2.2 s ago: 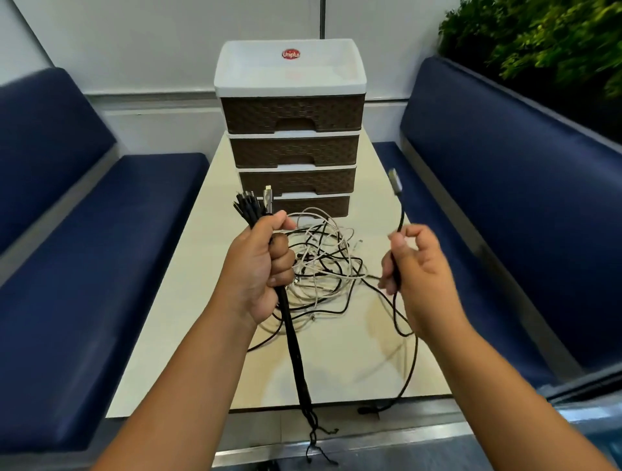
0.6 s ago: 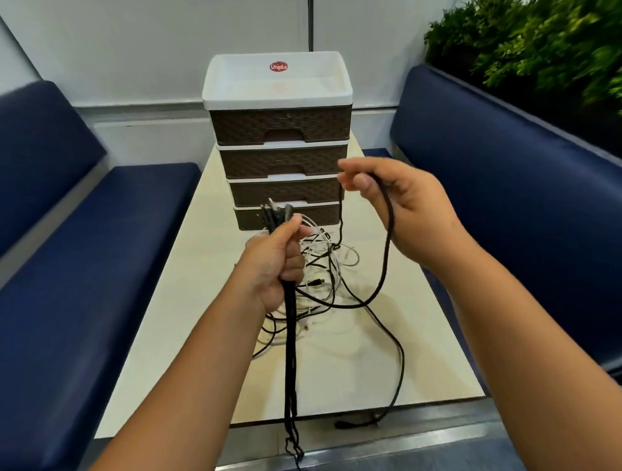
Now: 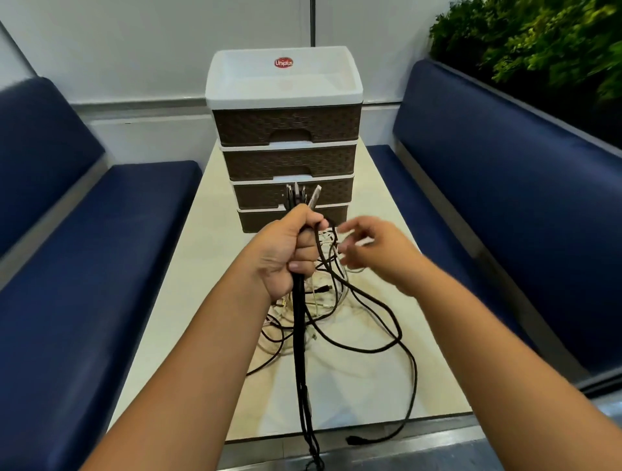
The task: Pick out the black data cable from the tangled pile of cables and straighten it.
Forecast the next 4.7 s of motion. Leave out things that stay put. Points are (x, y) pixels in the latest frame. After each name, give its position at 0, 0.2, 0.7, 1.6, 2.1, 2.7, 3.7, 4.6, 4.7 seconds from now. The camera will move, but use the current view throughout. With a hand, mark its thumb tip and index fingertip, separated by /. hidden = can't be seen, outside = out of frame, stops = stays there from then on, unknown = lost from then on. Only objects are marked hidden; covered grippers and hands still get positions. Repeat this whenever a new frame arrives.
bundle of black cables: (299, 335) (291, 326) (244, 304) (208, 327) outside outside (341, 464) (330, 433) (336, 429)
black data cable: (364, 294) (328, 227) (299, 201) (354, 133) (390, 331) outside outside hidden hidden
black data cable: (410, 355) (410, 355) (410, 355) (410, 355) (410, 355) (410, 355) (410, 355) (410, 369) (413, 371)
left hand: (320, 219)/(320, 227) (314, 206)/(313, 218) (242, 170)/(244, 182) (213, 204)/(209, 220) (357, 332)/(341, 350) (306, 300)/(319, 362) (303, 284)/(324, 324) (304, 294)/(304, 320) (316, 299)/(318, 322)
right hand: (340, 246)/(338, 234) (329, 247)/(329, 240) (315, 223)/(320, 225) (391, 152)/(380, 170) (415, 340)/(377, 359) (423, 445)/(413, 458) (379, 464)/(345, 423) (416, 336)/(417, 335) (410, 331)/(409, 328)

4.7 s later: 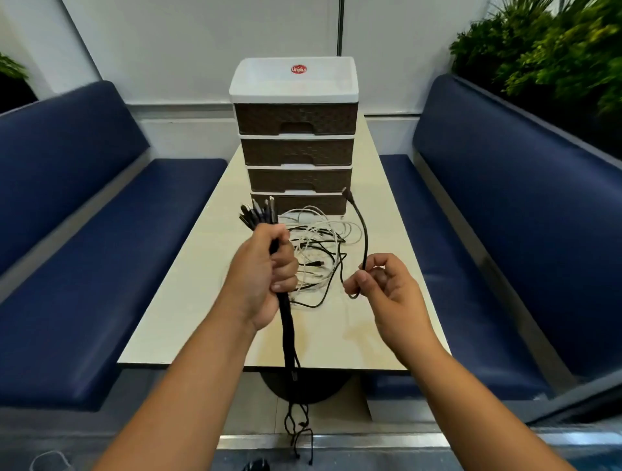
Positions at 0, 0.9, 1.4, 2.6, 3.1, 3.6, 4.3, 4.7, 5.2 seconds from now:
bundle of black cables: (287, 325) (298, 304) (251, 269) (250, 212) (241, 202) (230, 194) (235, 251) (280, 322) (279, 346)
black data cable: (345, 284) (327, 287) (330, 220) (318, 139) (315, 93) (254, 108) (341, 219) (358, 305) (377, 287)
left hand: (284, 233)/(281, 245) (273, 198)/(280, 228) (231, 157)/(230, 179) (258, 101)/(262, 114) (238, 81)/(249, 97) (204, 67)/(221, 80) (284, 168)/(299, 184) (344, 250)/(339, 267) (312, 250)/(327, 264)
right hand: (360, 272)/(360, 270) (312, 301)/(318, 308) (353, 200)/(345, 198) (324, 215)/(327, 224) (298, 199)/(301, 203) (343, 143)/(337, 156) (356, 267)/(347, 266) (345, 257)/(331, 235) (386, 289)/(387, 296)

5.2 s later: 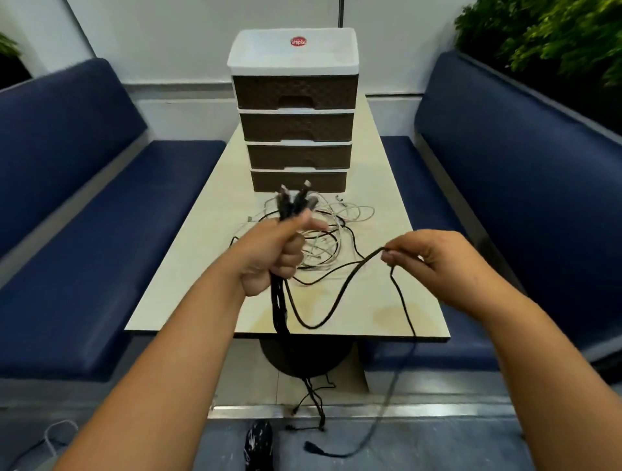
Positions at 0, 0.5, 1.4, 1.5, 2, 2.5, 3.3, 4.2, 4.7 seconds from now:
bundle of black cables: (279, 306) (295, 295) (254, 275) (243, 271) (202, 245) (203, 235) (214, 222) (230, 212) (232, 222)
black data cable: (374, 254) (355, 324) hidden hidden hidden hidden hidden hidden hidden
black data cable: (326, 274) (326, 274) (326, 274) (326, 274) (331, 272) (265, 231) (259, 253) (317, 164) (332, 187)
left hand: (311, 215)/(326, 230) (298, 166)/(271, 197) (216, 160)/(191, 185) (204, 164)/(180, 188) (190, 158)/(175, 176) (210, 150)/(229, 170) (191, 132)/(190, 147) (261, 141)/(258, 152) (251, 136)/(250, 150)
right hand: (382, 252)/(383, 260) (360, 356)/(363, 344) (251, 316)/(279, 325) (248, 312)/(255, 320) (269, 256)/(277, 260) (254, 175)/(258, 182) (258, 259)/(270, 273) (343, 182)/(333, 165) (330, 260)/(329, 266)

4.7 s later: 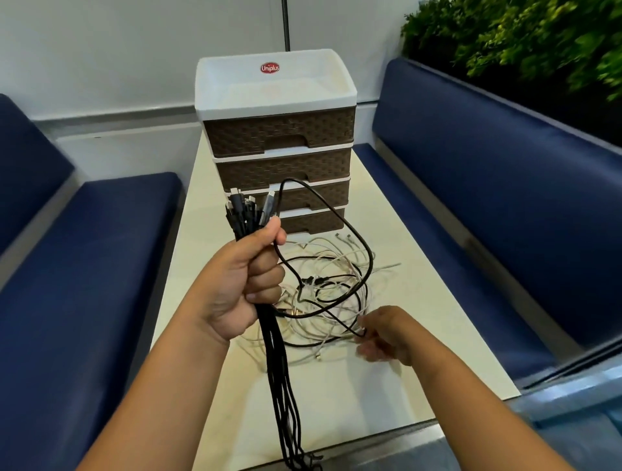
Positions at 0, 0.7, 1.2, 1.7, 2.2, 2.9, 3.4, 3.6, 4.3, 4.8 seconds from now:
bundle of black cables: (275, 354) (304, 416) outside outside outside (373, 423) (288, 409) (263, 385) (232, 342) (254, 320)
black data cable: (362, 248) (350, 331) (393, 341) outside hidden hidden hidden hidden hidden hidden
black data cable: (326, 340) (326, 340) (326, 340) (326, 340) (326, 340) (326, 340) (326, 340) (326, 340) (317, 261) (273, 314)
left hand: (273, 221)/(277, 242) (276, 258)/(286, 279) (339, 300)/(349, 283) (390, 312)/(424, 344) (573, 313)/(527, 406) (326, 268)/(306, 367) (211, 262)/(195, 318) (207, 245)/(191, 294) (209, 209)/(196, 240) (248, 202)/(257, 226)
right hand: (361, 325)/(363, 334) (460, 269)/(458, 281) (488, 429)/(490, 439) (460, 470)/outside outside outside (314, 353)/(305, 355) (289, 362)/(295, 357) (315, 171)/(310, 183) (255, 260)/(249, 263)

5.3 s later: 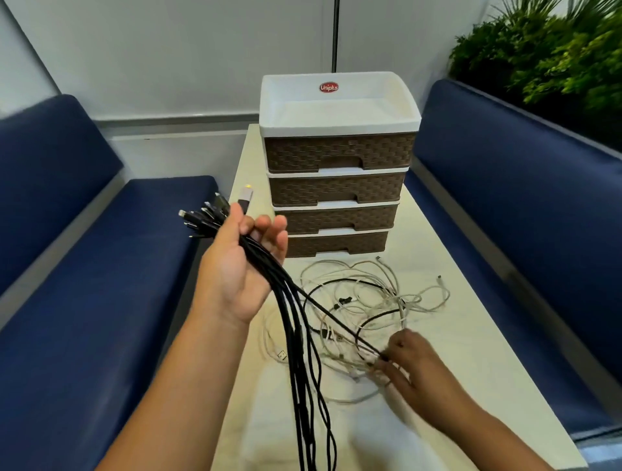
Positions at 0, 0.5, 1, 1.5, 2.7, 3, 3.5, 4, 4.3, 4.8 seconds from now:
bundle of black cables: (297, 335) (319, 339) (334, 336) (330, 311) (327, 355) (367, 415) outside outside outside outside
black data cable: (369, 345) (388, 247) (397, 242) (314, 230) (332, 242) (359, 298) (418, 405) outside hidden hidden
left hand: (237, 205)/(244, 230) (360, 242)/(363, 233) (384, 236)/(373, 241) (341, 175)/(345, 198) (308, 196)/(322, 216) (372, 236)/(384, 252) (551, 374)/(511, 356) outside (552, 329)/(602, 365) (204, 344)/(232, 349)
right hand: (375, 356)/(382, 371) (382, 181)/(374, 186) (365, 187)/(357, 179) (348, 282)/(354, 293) (471, 220)/(468, 240) (470, 323)/(459, 336) outside outside/(574, 460) outside outside

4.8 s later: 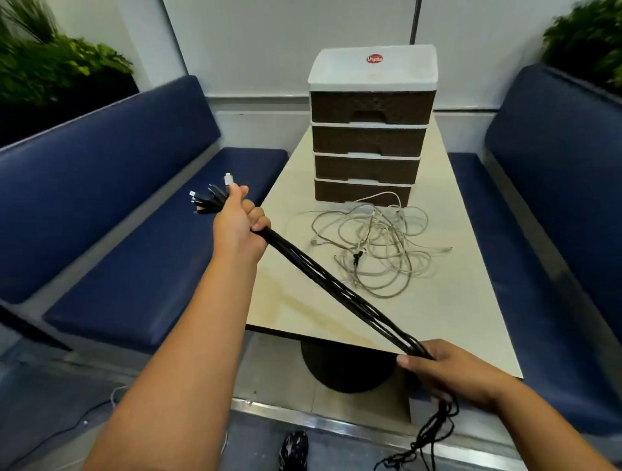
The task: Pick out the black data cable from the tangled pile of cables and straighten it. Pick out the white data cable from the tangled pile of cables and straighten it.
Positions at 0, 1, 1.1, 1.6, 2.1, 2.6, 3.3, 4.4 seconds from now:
bundle of black cables: (340, 291) (290, 269) (293, 272) (311, 286) (339, 303) (384, 304) (363, 299) (347, 294)
left hand: (239, 186)/(252, 192) (192, 259)/(196, 299) (202, 243)/(189, 268) (303, 271)/(291, 283) (300, 275)/(295, 282) (301, 274)/(289, 284) (288, 297)/(285, 288) (316, 254)/(312, 235)
right hand: (398, 364)/(418, 379) (311, 277)/(322, 274) (307, 278)/(320, 276) (301, 282)/(309, 285) (370, 326)/(388, 331) (492, 333)/(499, 340) (458, 309)/(461, 271) (403, 269)/(403, 252)

